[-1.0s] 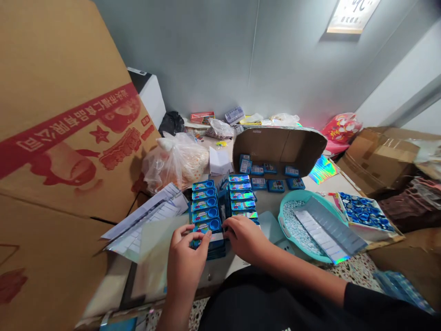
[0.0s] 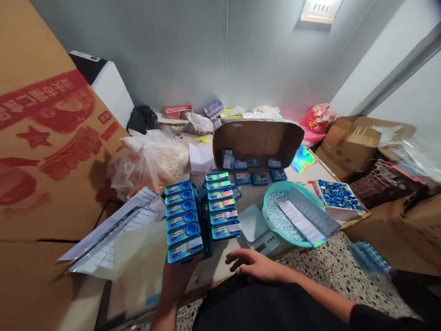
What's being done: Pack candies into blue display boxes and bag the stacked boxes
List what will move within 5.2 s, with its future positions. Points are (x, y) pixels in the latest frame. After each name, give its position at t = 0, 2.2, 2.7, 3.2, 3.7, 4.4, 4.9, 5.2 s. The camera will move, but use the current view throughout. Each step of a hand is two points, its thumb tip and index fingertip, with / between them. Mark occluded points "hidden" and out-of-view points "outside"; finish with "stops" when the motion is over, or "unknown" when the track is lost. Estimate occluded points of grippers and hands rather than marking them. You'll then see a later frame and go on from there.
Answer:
holographic sticker sheet: (307, 217) (307, 217) (308, 218) (326, 235) (352, 284) (288, 279) (275, 285) (270, 286)
right hand: (239, 274)/(227, 263) (244, 277)/(236, 268) (330, 228)/(332, 226) (403, 261)/(413, 268) outside (312, 282)/(299, 285) (296, 278)/(290, 291) (296, 279)/(285, 289)

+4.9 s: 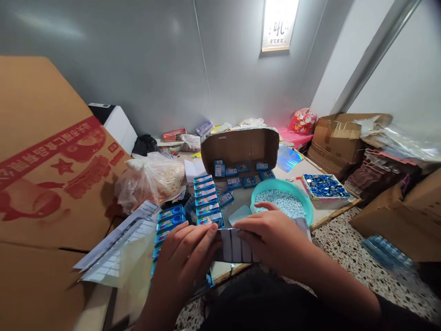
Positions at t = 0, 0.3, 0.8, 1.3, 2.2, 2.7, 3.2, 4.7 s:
holographic sticker sheet: (233, 245) (229, 246) (267, 213) (283, 212) (283, 212) (288, 209) (273, 218) hidden
holographic sticker strip: hidden hidden (199, 262) (174, 256) (171, 259) (170, 259) (170, 259) hidden
left hand: (211, 243)/(216, 231) (202, 250)/(215, 240) (180, 264)/(179, 265) (164, 257)/(160, 253) (169, 253)/(157, 248) unknown
right hand: (243, 232)/(240, 244) (241, 232)/(234, 242) (268, 202)/(266, 207) (223, 220)/(219, 211) (177, 252)/(192, 248) (263, 217)/(263, 212) (297, 221)/(285, 215) unknown

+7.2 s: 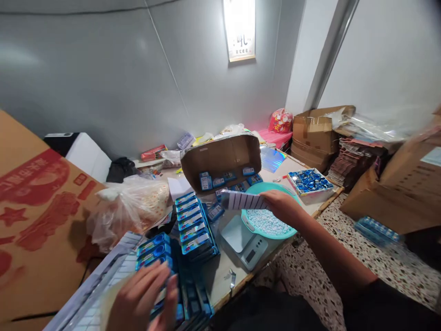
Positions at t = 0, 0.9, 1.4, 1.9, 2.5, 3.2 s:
holographic sticker sheet: (248, 200) (204, 283) (203, 291) (250, 245) (276, 219) (276, 219)
holographic sticker strip: hidden hidden hidden (168, 302) (154, 303) (152, 267)
left hand: (171, 283)/(168, 271) (166, 288)/(163, 276) (161, 302)/(169, 293) (146, 312)/(138, 311) (151, 316)/(130, 299) (140, 269)/(144, 270)
right hand: (267, 202)/(258, 200) (238, 258)/(230, 267) (238, 262)/(229, 268) unknown

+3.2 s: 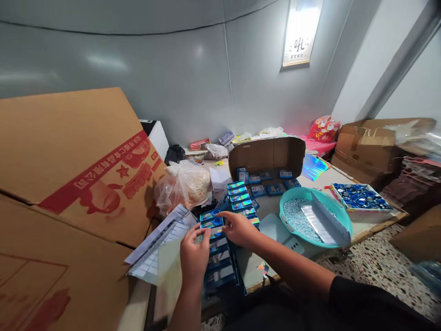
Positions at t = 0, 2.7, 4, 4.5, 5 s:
holographic sticker sheet: (324, 221) (241, 177) (269, 194) (264, 201) (258, 195)
holographic sticker strip: (213, 231) (222, 227) stops
left hand: (210, 228)/(209, 231) (260, 242)/(221, 213) (229, 222)/(237, 213) (238, 215)/(243, 201) (220, 215)/(224, 199)
right hand: (225, 228)/(215, 216) (268, 201)/(264, 216) (266, 199)/(259, 202) (259, 204)/(252, 205) (275, 193)/(276, 198)

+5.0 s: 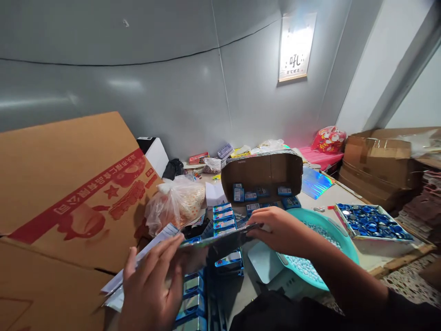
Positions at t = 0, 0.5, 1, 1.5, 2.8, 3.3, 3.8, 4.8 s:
holographic sticker sheet: (214, 246) (185, 280) (184, 295) (182, 305) (194, 285) (311, 231) (308, 249) (308, 249)
holographic sticker strip: hidden hidden hidden hidden (235, 254) (198, 272) (201, 269) (186, 275)
left hand: (179, 262)/(186, 241) (218, 262)/(228, 250) (218, 260)/(225, 244) (220, 262)/(225, 261) (232, 280)/(238, 278) (183, 268)/(173, 269) (185, 267)/(175, 269) (187, 268)/(187, 266)
right hand: (251, 231)/(252, 237) (225, 261)/(237, 270) (226, 249)/(228, 259) (228, 253)/(229, 263) (233, 231)/(237, 241) (342, 228)/(344, 231) (239, 256)/(231, 237) (204, 254)/(193, 234)

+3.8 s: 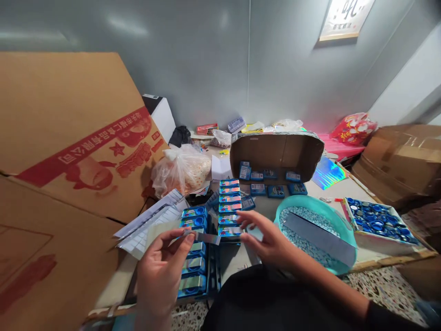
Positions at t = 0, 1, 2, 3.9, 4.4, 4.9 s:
holographic sticker sheet: (319, 238) (319, 238) (319, 238) (267, 224) (293, 226) (323, 227)
holographic sticker strip: (206, 238) (191, 241) (194, 220) hidden hidden hidden
left hand: (191, 235)/(180, 234) (192, 235)/(192, 232) (188, 215)/(188, 214) unknown
right hand: (246, 233)/(239, 213) (211, 226)/(200, 204) (202, 219)/(199, 211) (327, 224)/(322, 220) (410, 255)/(416, 197) (388, 251)/(381, 258)

